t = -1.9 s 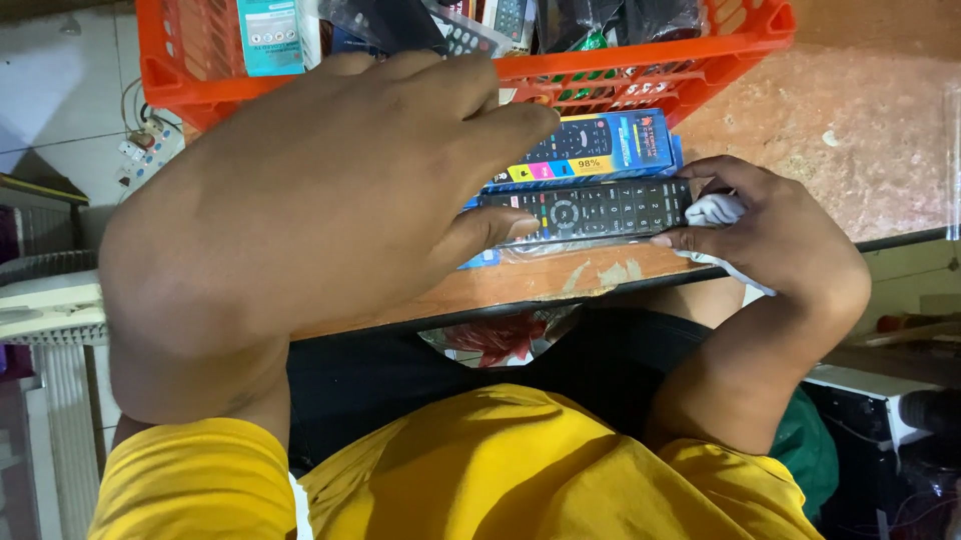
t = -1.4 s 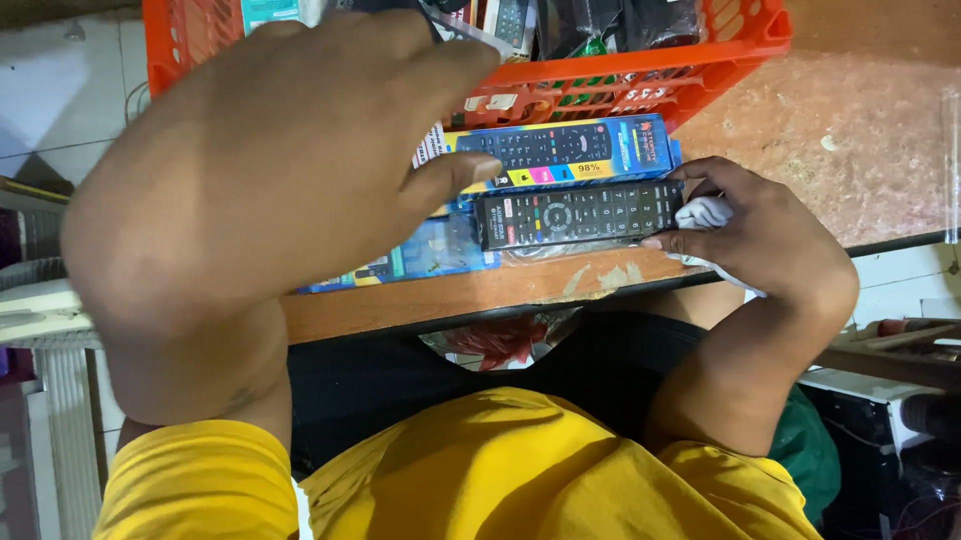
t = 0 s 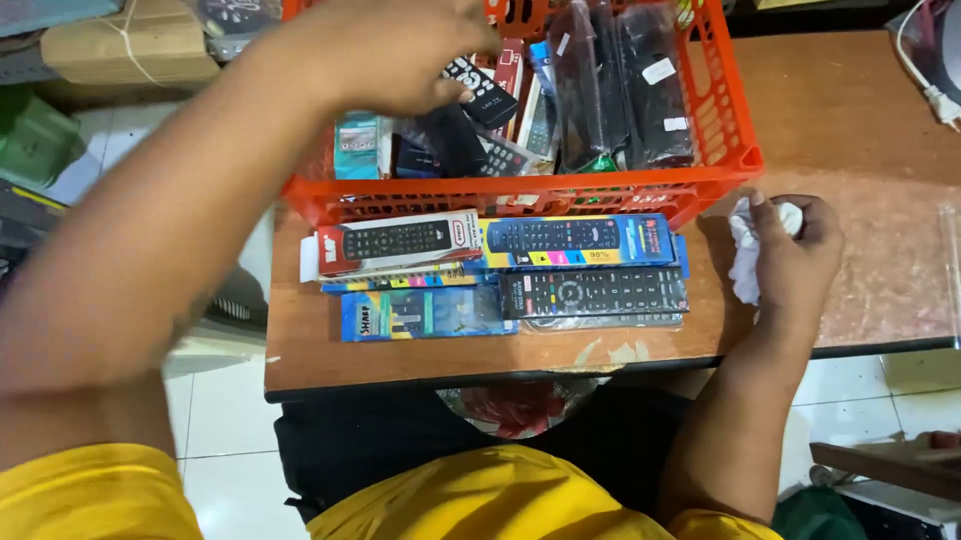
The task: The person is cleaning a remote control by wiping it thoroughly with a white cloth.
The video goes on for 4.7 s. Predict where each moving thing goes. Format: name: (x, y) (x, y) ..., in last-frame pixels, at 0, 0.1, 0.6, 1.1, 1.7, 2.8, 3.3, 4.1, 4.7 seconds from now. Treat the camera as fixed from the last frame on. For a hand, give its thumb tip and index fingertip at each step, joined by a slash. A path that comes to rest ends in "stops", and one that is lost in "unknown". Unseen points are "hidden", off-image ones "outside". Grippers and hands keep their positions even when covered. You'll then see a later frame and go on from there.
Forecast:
black remote with white buttons: (471, 89) (476, 93) (480, 27) (272, 23) (621, 260) (570, 236) (568, 228) stops
white cloth: (752, 245) (750, 245) (749, 244) (832, 248) (656, 310) (608, 243) (585, 269) (625, 245) (533, 290)
left hand: (454, 100)/(489, 46) (457, 109)/(492, 55) (492, 58)/(500, 40) outside (562, 301)/(553, 256) (530, 288)/(526, 252) (522, 282)/(523, 244) (519, 279)/(514, 241) (511, 277)/(509, 222)
right hand: (758, 194)/(771, 208) (755, 194)/(767, 211) (752, 191)/(766, 208) (894, 204)/(881, 222) (685, 252)/(707, 215) (588, 226)/(622, 213) (568, 255)/(599, 231) (628, 224)/(652, 215) (525, 272)/(549, 264)

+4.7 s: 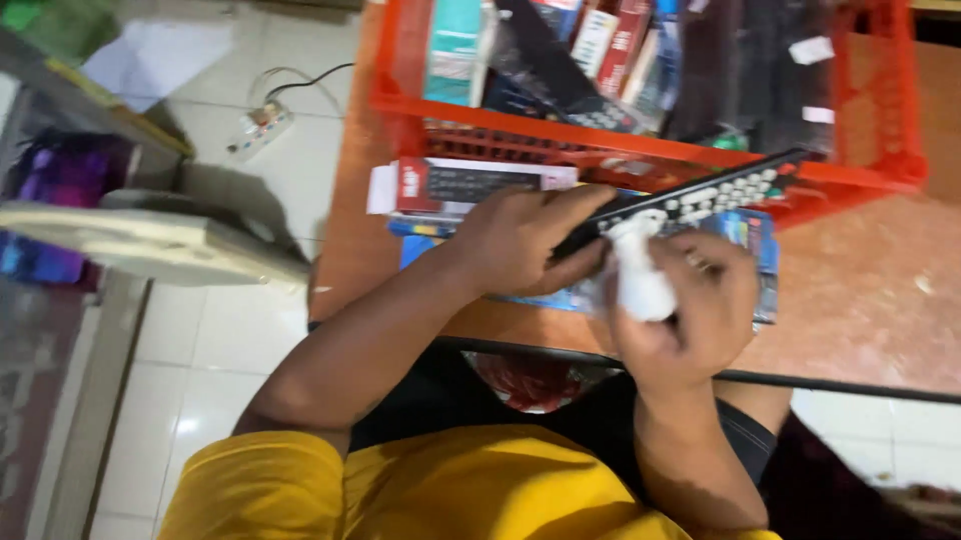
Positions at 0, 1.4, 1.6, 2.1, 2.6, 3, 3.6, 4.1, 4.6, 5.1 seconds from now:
black remote with white buttons: (676, 204) (686, 209) (676, 218) (688, 198) (684, 201) (684, 210) (706, 288) (711, 242) (694, 217) (729, 379)
white cloth: (638, 270) hidden (707, 264) (657, 265) (641, 269) (717, 255) (874, 299) (735, 334) (707, 271) (618, 261)
left hand: (601, 251)/(610, 190) (635, 253)/(636, 187) (639, 258)/(636, 190) (619, 241)/(612, 185) (613, 245)/(608, 187) (613, 251)/(607, 195) (618, 290)/(638, 248) (628, 259)/(629, 220) (607, 259)/(598, 213) (593, 286)/(600, 251)

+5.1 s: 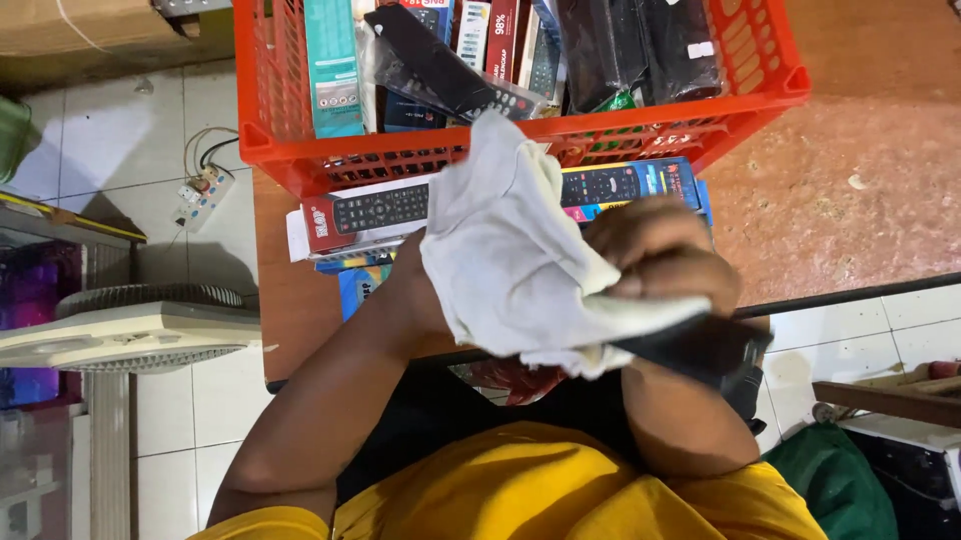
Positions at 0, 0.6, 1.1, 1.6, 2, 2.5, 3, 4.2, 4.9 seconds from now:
black remote with white buttons: (661, 339) (686, 240) (773, 185) (657, 225) (651, 211) (680, 201) (658, 231) (619, 182) (582, 143)
white cloth: (518, 255) (520, 275) (605, 219) (554, 243) (550, 235) (592, 206) (656, 190) (594, 246) (588, 261)
left hand: (525, 276)/(519, 242) (539, 290)/(549, 246) (551, 300)/(574, 249) (540, 290)/(538, 268) (537, 289)/(535, 265) (546, 288)/(544, 251) (547, 286)/(547, 247) (534, 262)/(542, 198) (516, 242)/(519, 197)
right hand: (617, 327)/(614, 301) (617, 260)/(644, 231) (728, 206)/(720, 164) (584, 252)/(647, 202) (578, 251)/(622, 211) (642, 231)/(677, 199) (707, 241)/(725, 202) (571, 250)/(608, 211) (630, 252)/(602, 202)

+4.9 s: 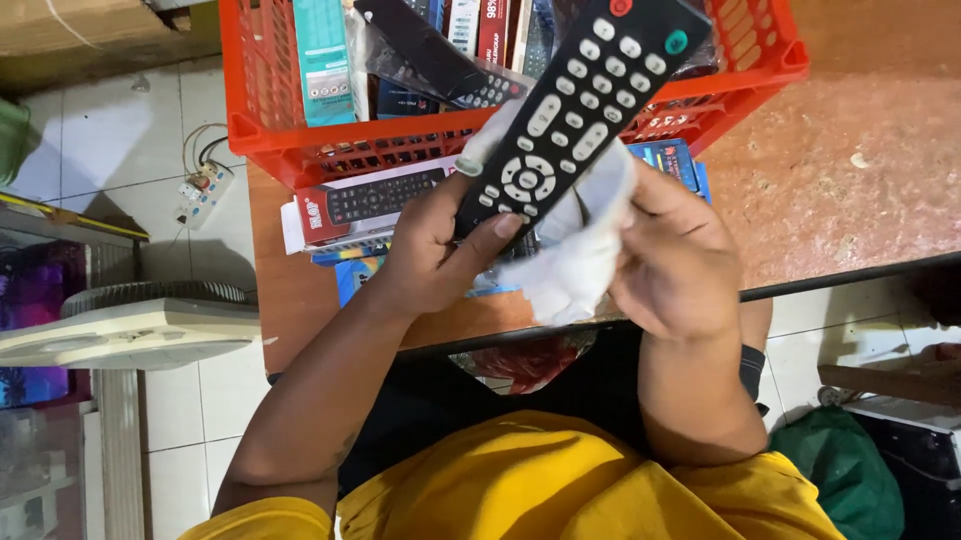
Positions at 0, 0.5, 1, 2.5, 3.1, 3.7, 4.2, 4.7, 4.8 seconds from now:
black remote with white buttons: (571, 120) (614, 161) (590, 136) (620, 176) (613, 173) (615, 162) (591, 144) (572, 117) (612, 113)
white cloth: (578, 240) (604, 268) (673, 271) (639, 265) (606, 276) (594, 268) (590, 247) (608, 206) (638, 196)
left hand: (506, 223)/(509, 178) (519, 246)/(532, 197) (521, 240)/(527, 206) (544, 263)/(541, 228) (541, 252)/(539, 243) (536, 250)/(537, 238) (540, 228)/(550, 222) (527, 272)/(503, 244) (513, 265)/(496, 242)
right hand: (621, 230)/(592, 179) (620, 225)/(638, 198) (673, 193)/(649, 175) (796, 144)/(696, 94) (672, 170)/(605, 152) (565, 233)/(596, 141) (515, 256)/(551, 134) (518, 202)/(549, 138) (547, 194)/(580, 142)

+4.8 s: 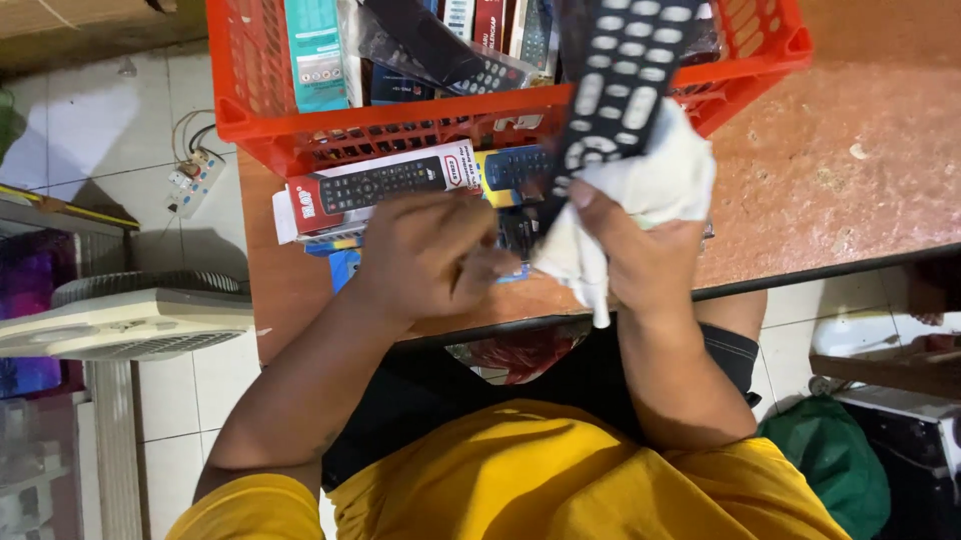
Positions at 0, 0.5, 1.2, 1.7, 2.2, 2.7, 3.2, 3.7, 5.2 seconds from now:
black remote with white buttons: (613, 102) (585, 98) (479, 90) (572, 230) (550, 127) (532, 250) (539, 173) (526, 248) (531, 198)
white cloth: (638, 187) (617, 223) (651, 211) (638, 209) (580, 276) (603, 235) (586, 284) (604, 246) (607, 247)
left hand: (511, 258)/(494, 234) (677, 81)/(629, 3) outside (612, 46)/(674, 73) outside/(622, 7) (609, 26)/(657, 74) outside/(633, 56) outside/(637, 69) outside/(625, 52)
right hand: (546, 185)/(580, 131) (536, 242)/(567, 171) (695, 240)/(674, 142) (589, 204)/(622, 173) (561, 292)/(562, 252) (548, 247)/(583, 205) (559, 291)/(563, 249) (565, 267)/(581, 227) (584, 272)/(583, 230)

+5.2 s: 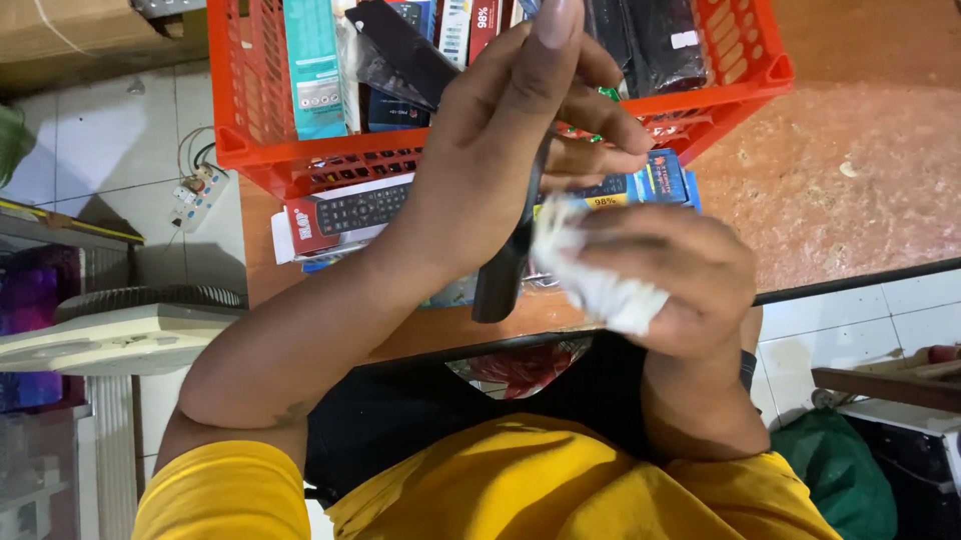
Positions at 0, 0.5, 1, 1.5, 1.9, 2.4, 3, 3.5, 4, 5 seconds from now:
black remote with white buttons: (518, 233) (500, 277) (521, 208) (507, 241) (474, 289) (475, 302) (544, 113) (558, 134) (542, 119) (529, 110)
white cloth: (596, 274) (579, 269) (595, 273) (575, 306) (565, 313) (576, 305) (572, 317) (598, 283) (582, 302) (585, 294)
left hand: (553, 32)/(609, 93) (567, 47)/(618, 107) (552, 28)/(612, 97) (554, 42)/(615, 105) (569, 52)/(615, 99) (560, 97)/(636, 109) (541, 119)/(640, 109) (552, 136)/(632, 139) (533, 132)/(637, 123) (530, 95)/(637, 108)
right hand: (574, 298)/(573, 257) (561, 286)/(551, 254) (580, 308)/(571, 255) (559, 312)/(549, 289) (545, 313)/(540, 278) (584, 307)/(575, 265) (555, 302)/(567, 265) (588, 235)/(609, 212) (587, 281)/(594, 245) (576, 269)/(601, 231)

